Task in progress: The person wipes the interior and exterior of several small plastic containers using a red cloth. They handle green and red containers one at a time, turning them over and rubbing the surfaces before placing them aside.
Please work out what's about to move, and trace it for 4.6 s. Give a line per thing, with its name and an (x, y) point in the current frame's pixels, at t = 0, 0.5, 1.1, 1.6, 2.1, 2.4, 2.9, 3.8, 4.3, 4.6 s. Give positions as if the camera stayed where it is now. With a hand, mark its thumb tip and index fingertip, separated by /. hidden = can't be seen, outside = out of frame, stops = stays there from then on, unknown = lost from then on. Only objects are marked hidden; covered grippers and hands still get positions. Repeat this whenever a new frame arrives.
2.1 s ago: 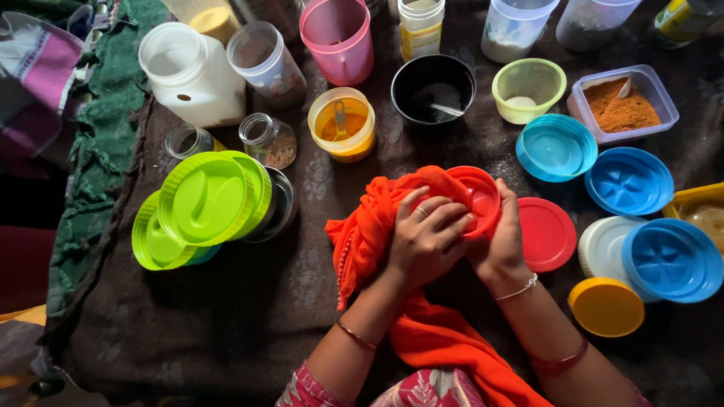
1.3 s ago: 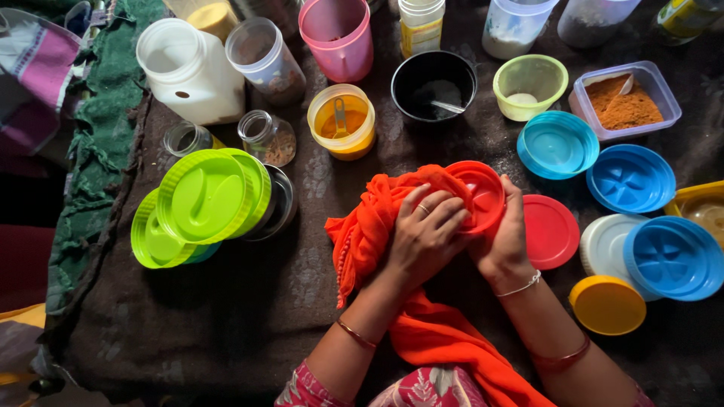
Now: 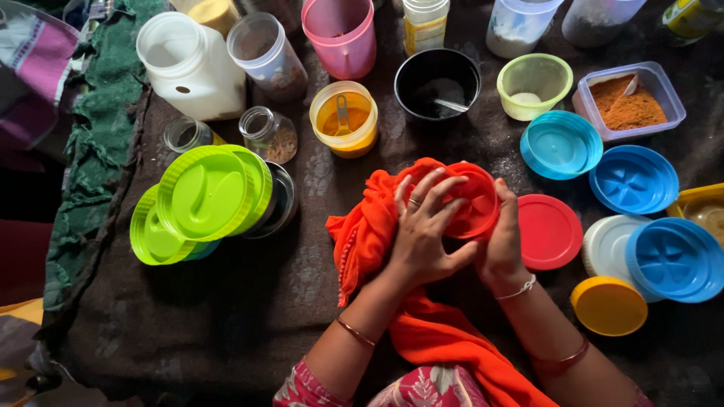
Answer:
red plastic screw lid with star pattern: (468, 201) (466, 205) (465, 201) (473, 195) (464, 204) (470, 197) (482, 198) (486, 196) stops
left hand: (475, 243)/(463, 203) (480, 252)/(469, 199) (482, 231)/(452, 189) (496, 271)/(471, 225) (491, 241)/(463, 186) (485, 236)/(445, 196) (475, 241)/(481, 231) (476, 236)/(473, 222) (465, 226)/(472, 215) (475, 231)/(467, 211)
right hand: (505, 183)/(468, 174) (495, 182)/(462, 174) (498, 186)/(466, 176) (510, 178)/(468, 171) (497, 184)/(464, 176) (510, 181)/(475, 173) (529, 183)/(495, 153) (497, 206)/(495, 147) (504, 218)/(490, 148) (491, 215)/(484, 156)

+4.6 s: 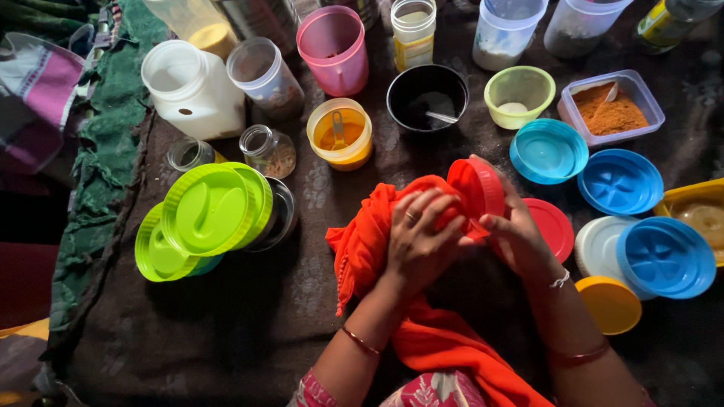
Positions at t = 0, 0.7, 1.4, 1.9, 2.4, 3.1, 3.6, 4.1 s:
red plastic screw lid with star pattern: (477, 197) (468, 191) (463, 190) (475, 197) (468, 199) (461, 207) (459, 197) (466, 188)
left hand: (471, 234)/(462, 215) (454, 230)/(462, 217) (463, 229)/(457, 219) (453, 224)/(450, 194) (444, 220)/(445, 194) (434, 217)/(440, 189) (440, 220)/(446, 202) (432, 216)/(433, 198)
right hand: (485, 218)/(476, 163) (476, 216)/(469, 173) (484, 205)/(475, 159) (500, 193)/(472, 168) (483, 200)/(470, 172) (476, 203)/(457, 175) (459, 214)/(462, 162) (448, 216)/(484, 162)

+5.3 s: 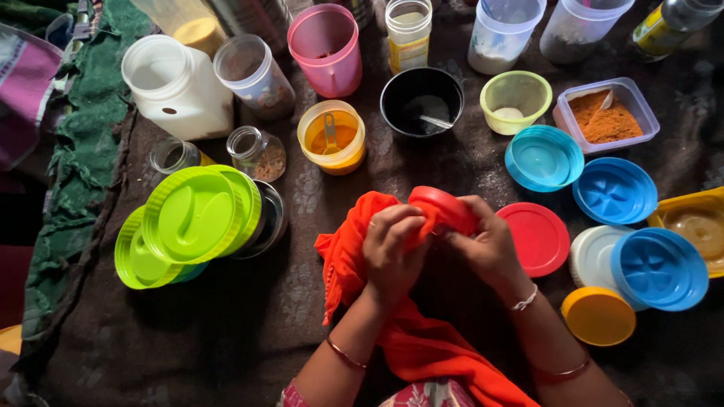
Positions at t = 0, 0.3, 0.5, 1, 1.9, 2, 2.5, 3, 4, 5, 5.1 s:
red plastic screw lid with star pattern: (445, 209) (440, 199) (439, 199) (440, 200) (441, 214) (437, 214) (464, 222) (459, 223) (452, 223) (447, 218) (451, 211)
left hand: (430, 229)/(422, 216) (459, 243)/(458, 231) (455, 232)/(448, 222) (452, 231)/(448, 203) (452, 242)/(409, 179) (452, 244)/(409, 176) (450, 237)/(455, 200) (445, 236)/(439, 183) (413, 204)/(429, 223) (409, 203)/(427, 208) (418, 207)/(433, 214)
right hand: (443, 234)/(448, 207) (445, 231)/(445, 201) (444, 228)/(443, 201) (443, 232)/(444, 198) (450, 247)/(436, 208) (444, 247)/(435, 205) (451, 241)/(447, 202) (449, 243)/(443, 208) (473, 229)/(467, 196) (428, 255)/(451, 180) (434, 240)/(465, 172)

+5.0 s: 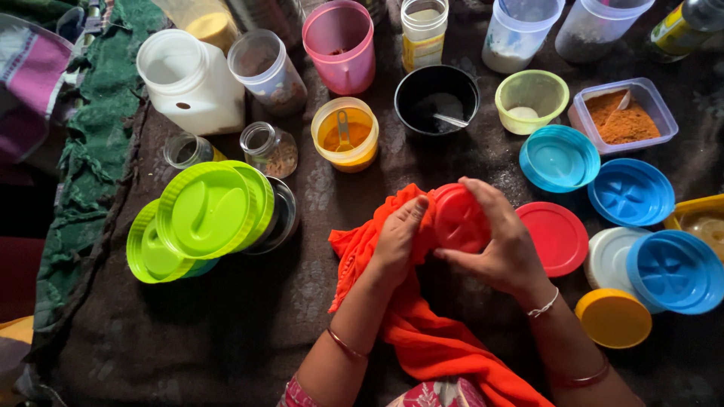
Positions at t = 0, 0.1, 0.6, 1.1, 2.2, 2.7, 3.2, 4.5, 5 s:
left hand: (420, 201)/(438, 207) (429, 206)/(444, 214) (413, 198)/(433, 198) (411, 201)/(433, 201) (431, 208)/(428, 189) (427, 208)/(428, 187) (440, 226)/(438, 192) (469, 238)/(438, 199) (462, 245)/(437, 202)
right hand: (440, 255)/(466, 180) (446, 239)/(481, 171) (449, 261)/(461, 179) (453, 259)/(470, 174) (454, 247)/(491, 166) (436, 267)/(484, 174) (460, 247)/(460, 179) (481, 211)/(446, 212) (473, 216)/(443, 209)

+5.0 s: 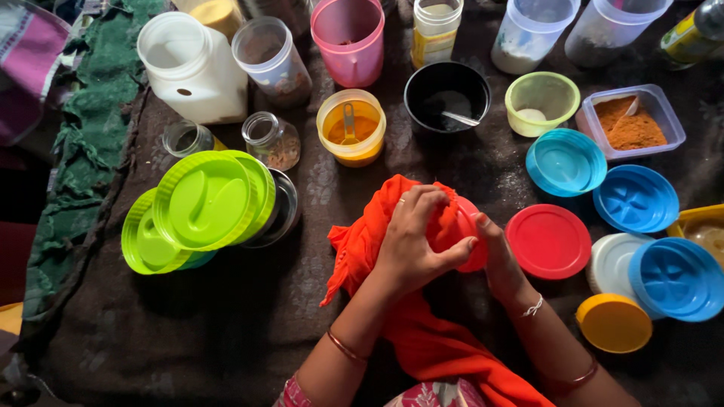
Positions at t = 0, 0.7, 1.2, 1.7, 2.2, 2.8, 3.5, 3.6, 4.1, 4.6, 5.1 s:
red plastic screw lid with star pattern: (468, 230) (477, 249) (465, 232) (466, 245) (474, 235) (484, 222) (490, 220) (486, 222) stops
left hand: (470, 245)/(445, 200) (466, 258)/(468, 235) (479, 250)/(445, 203) (480, 248)/(460, 219) (487, 256)/(478, 245) (447, 219)/(453, 204) (497, 246)/(472, 206) (497, 245)/(467, 208) (456, 219)/(449, 203) (485, 249)/(478, 239) (471, 221)/(467, 195)
right hand: (481, 215)/(449, 208) (482, 211)/(454, 218) (486, 206)/(448, 195) (481, 213)/(452, 215) (497, 206)/(467, 208) (514, 193)/(467, 176) (509, 196)/(471, 186) (504, 198)/(464, 190) (511, 196)/(467, 178) stops

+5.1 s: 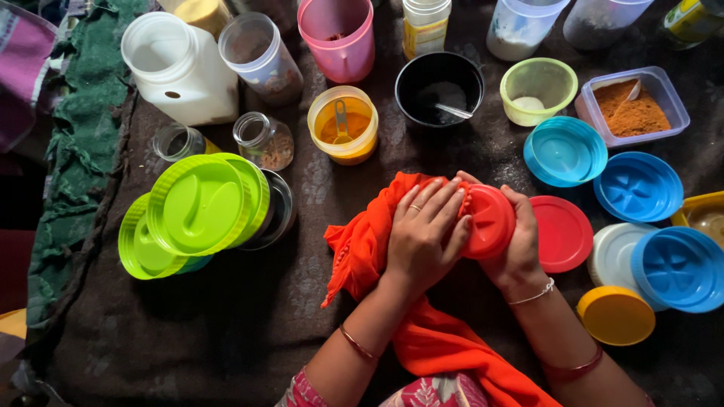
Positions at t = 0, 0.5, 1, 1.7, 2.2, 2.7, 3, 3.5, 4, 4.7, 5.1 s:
left hand: (467, 218)/(461, 192) (477, 246)/(481, 230) (469, 238)/(476, 211) (445, 219)/(460, 201) (446, 225)/(456, 212) (465, 231)/(464, 217) (463, 239)/(470, 227) (464, 233)/(475, 228) (473, 236)/(477, 223) (458, 250)/(478, 226) (456, 238)/(469, 218)
right hand: (508, 190)/(462, 177) (514, 191)/(466, 175) (508, 190)/(466, 170) (516, 191)/(471, 169) (525, 194)/(482, 171) (527, 193)/(481, 170) (526, 193)/(481, 171) (519, 199)/(479, 174) (520, 198)/(480, 172) (519, 199)/(483, 170) (517, 203)/(488, 170)

